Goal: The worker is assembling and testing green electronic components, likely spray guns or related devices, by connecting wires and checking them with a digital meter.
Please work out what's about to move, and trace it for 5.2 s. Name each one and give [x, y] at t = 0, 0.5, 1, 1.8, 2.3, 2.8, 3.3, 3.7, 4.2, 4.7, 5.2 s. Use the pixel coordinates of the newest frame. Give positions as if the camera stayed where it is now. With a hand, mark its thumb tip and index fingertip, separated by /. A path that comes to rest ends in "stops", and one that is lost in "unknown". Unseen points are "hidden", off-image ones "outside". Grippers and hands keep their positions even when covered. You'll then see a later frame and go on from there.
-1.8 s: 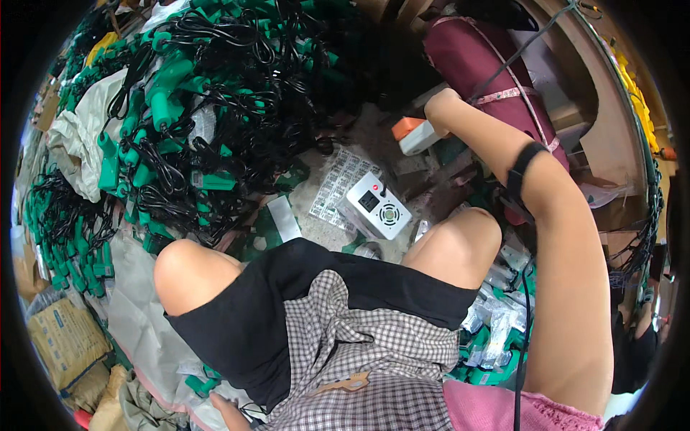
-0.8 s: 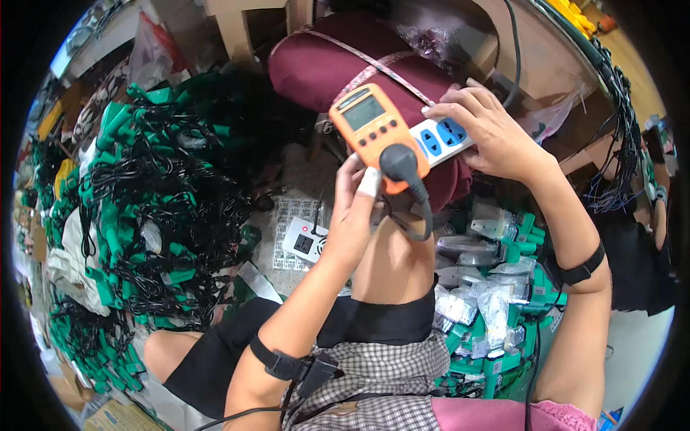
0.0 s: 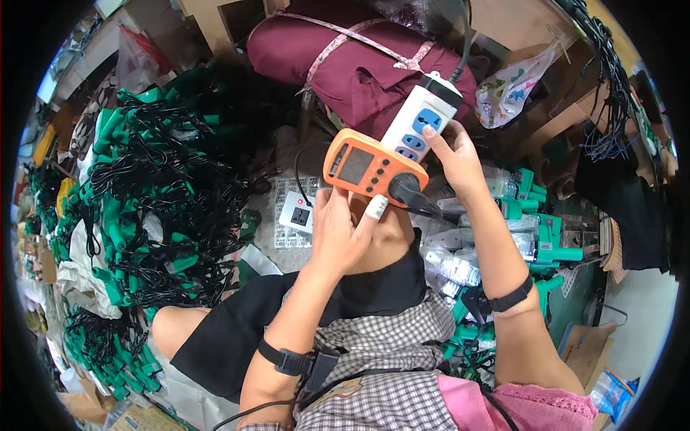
orange plug-in power meter: [374, 170] [376, 161] [377, 165] [432, 69] [398, 85] [362, 155] [362, 173] [376, 176] [380, 186] [368, 198] [368, 198]
white power strip with blue sockets: [423, 121] [422, 119] [406, 121] [428, 97] [436, 57] [396, 93] [404, 124] [414, 129] [406, 130] [397, 145] [397, 145]
tied maroon fabric roll: [350, 70] [350, 70] [350, 70] [346, 69] [334, 80] [346, 91] stops
left hand: [374, 202]/[361, 183] [381, 257]/[376, 243] [361, 271]/[352, 240] [331, 112]/[348, 112] [379, 151]/[387, 154] [392, 189]/[394, 181] [381, 223]/[381, 208] [427, 266]/[420, 230] [354, 276]/[356, 257] [175, 279]/[173, 270] [100, 273]/[93, 265]
right hand: [425, 129]/[430, 121] [427, 122]/[437, 113] [411, 138]/[422, 124] [459, 81]/[440, 72] [456, 69]/[436, 73] [412, 103]/[419, 98] [417, 133]/[430, 109] [431, 135]/[441, 110] [424, 156]/[451, 108] [278, 324]/[265, 320] [222, 356]/[210, 353]

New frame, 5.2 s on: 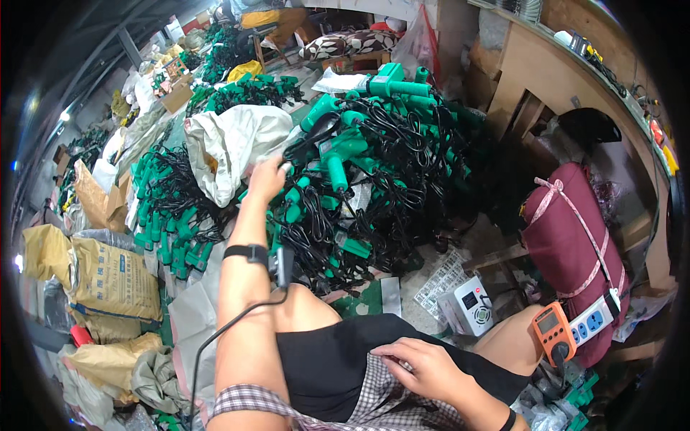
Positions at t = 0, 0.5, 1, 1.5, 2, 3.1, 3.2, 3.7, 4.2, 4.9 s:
green heat gun with black cord: [296, 145] [277, 358] [375, 383] [368, 394] [393, 401] [395, 374] stops
left hand: [280, 168]/[277, 154] [369, 341]/[384, 321] [376, 393]/[381, 357] [423, 338]/[422, 297] [434, 362]/[436, 324] [448, 360]/[447, 344] [447, 360]/[447, 343] [448, 364]/[445, 341] stops
right hand: [389, 364]/[380, 353] [376, 281]/[395, 254] [472, 298]/[463, 297] [472, 316]/[473, 302] [464, 313]/[452, 317] [483, 284]/[479, 290] stops

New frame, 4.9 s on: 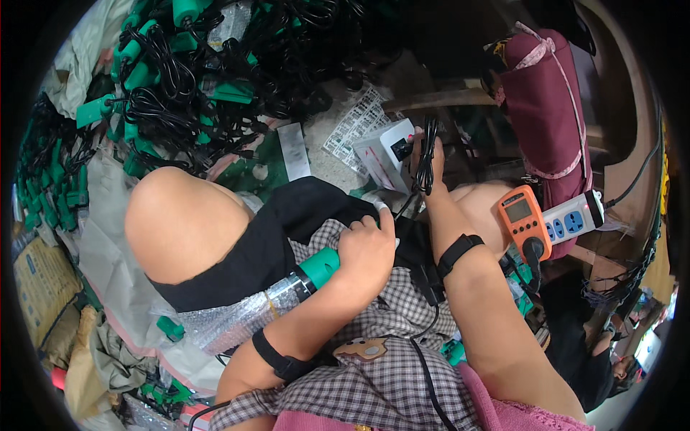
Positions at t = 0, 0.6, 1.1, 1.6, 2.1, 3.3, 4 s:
green heat gun with black cord: [321, 267] [325, 267] [326, 268] [310, 266] [320, 268] [325, 210] [286, 227]
left hand: [389, 243]/[378, 209] [388, 243]/[379, 208] [389, 244]/[379, 206] [378, 248]/[374, 208] [304, 310]/[301, 271] [282, 318]/[260, 251] [262, 319]/[241, 260]
right hand: [417, 131]/[415, 140] [423, 130]/[416, 141] [423, 129]/[417, 140] [407, 138]/[411, 144] [401, 135]/[408, 138] [371, 198]/[338, 188] [314, 242]/[302, 210]

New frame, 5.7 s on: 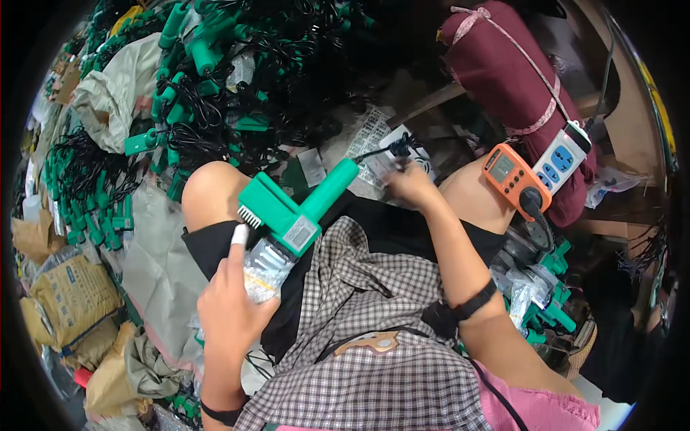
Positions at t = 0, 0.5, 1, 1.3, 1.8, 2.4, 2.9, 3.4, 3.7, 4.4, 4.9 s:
green heat gun with black cord: [285, 214] [310, 211] [176, 343] [157, 340] [176, 313] [161, 317] [181, 303] stops
green heat gun with black cord: [211, 332] [211, 332] [211, 332] [211, 332] [211, 332] [211, 332] [222, 307] [203, 324] [174, 330] [198, 336] [198, 336]
left hand: [270, 294]/[248, 236] [369, 245]/[357, 195] [191, 370]/[176, 330] [143, 348]/[139, 338] [174, 323]/[171, 319] [172, 301]/[168, 297] [242, 316]/[247, 325] [221, 321]/[229, 317] [183, 337]/[189, 335] [153, 135]/[153, 122] [189, 148]/[191, 129]
right hand: [379, 175]/[393, 168] [414, 138]/[408, 147] [339, 238]/[318, 193] [327, 184]/[315, 168] [321, 204]/[314, 202] [311, 185]/[311, 189] [341, 204]/[338, 197] [332, 205]/[328, 197] [321, 211]/[316, 206] [203, 59]/[230, 49] [182, 26]/[193, 7]

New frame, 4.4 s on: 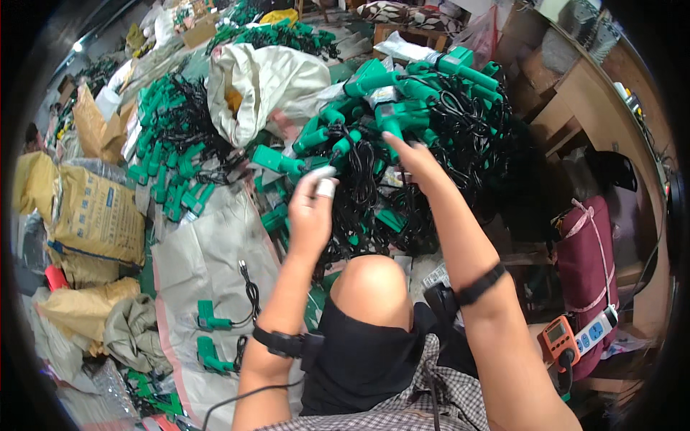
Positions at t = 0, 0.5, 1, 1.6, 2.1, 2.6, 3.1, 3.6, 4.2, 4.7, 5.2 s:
green heat gun with black cord: [372, 79] [361, 82] [434, 216] [391, 276] [394, 310] [408, 365] [422, 357] [420, 357] [423, 357] [425, 357] [434, 360]
left hand: [323, 186]/[324, 172] [377, 236]/[382, 218] [393, 261]/[392, 211] [398, 325]/[395, 291] [399, 349]/[397, 321] [399, 391]/[404, 363] [401, 381]/[415, 350] [397, 374]/[412, 351] [393, 372]/[411, 350] [398, 369]/[412, 349] [408, 363]/[412, 353]
right hand: [388, 144]/[406, 148] [375, 93]/[390, 80] [541, 192]/[532, 169] [451, 326]/[461, 314] [477, 301]/[468, 312] [493, 288]/[490, 291] [491, 287]/[491, 284] [491, 290]/[489, 287] [485, 294]/[481, 291] [490, 301]/[483, 295] [497, 306]/[491, 290]

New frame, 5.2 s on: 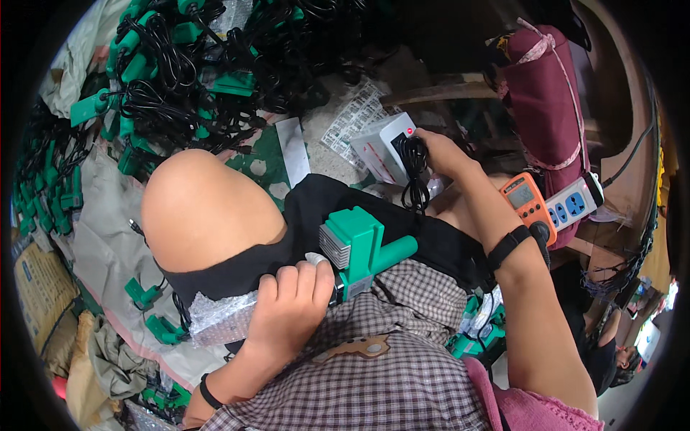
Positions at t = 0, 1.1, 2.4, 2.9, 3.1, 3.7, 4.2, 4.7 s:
green heat gun with black cord: [358, 250] [360, 250] [317, 230] [270, 219] [267, 211] [257, 216] [257, 219] [281, 213]
left hand: [313, 282]/[314, 266] [309, 285]/[311, 267] [301, 307]/[289, 264] [276, 278]/[244, 249] [271, 268]/[241, 240] [255, 269]/[225, 243] [263, 271]/[236, 248] [284, 270]/[254, 246]
right hand: [428, 156]/[416, 137] [417, 138]/[412, 141] [410, 144]/[411, 117] [311, 245]/[294, 205] [303, 239]/[294, 197] [288, 248]/[302, 185] [291, 247]/[307, 181] [314, 236]/[318, 187]

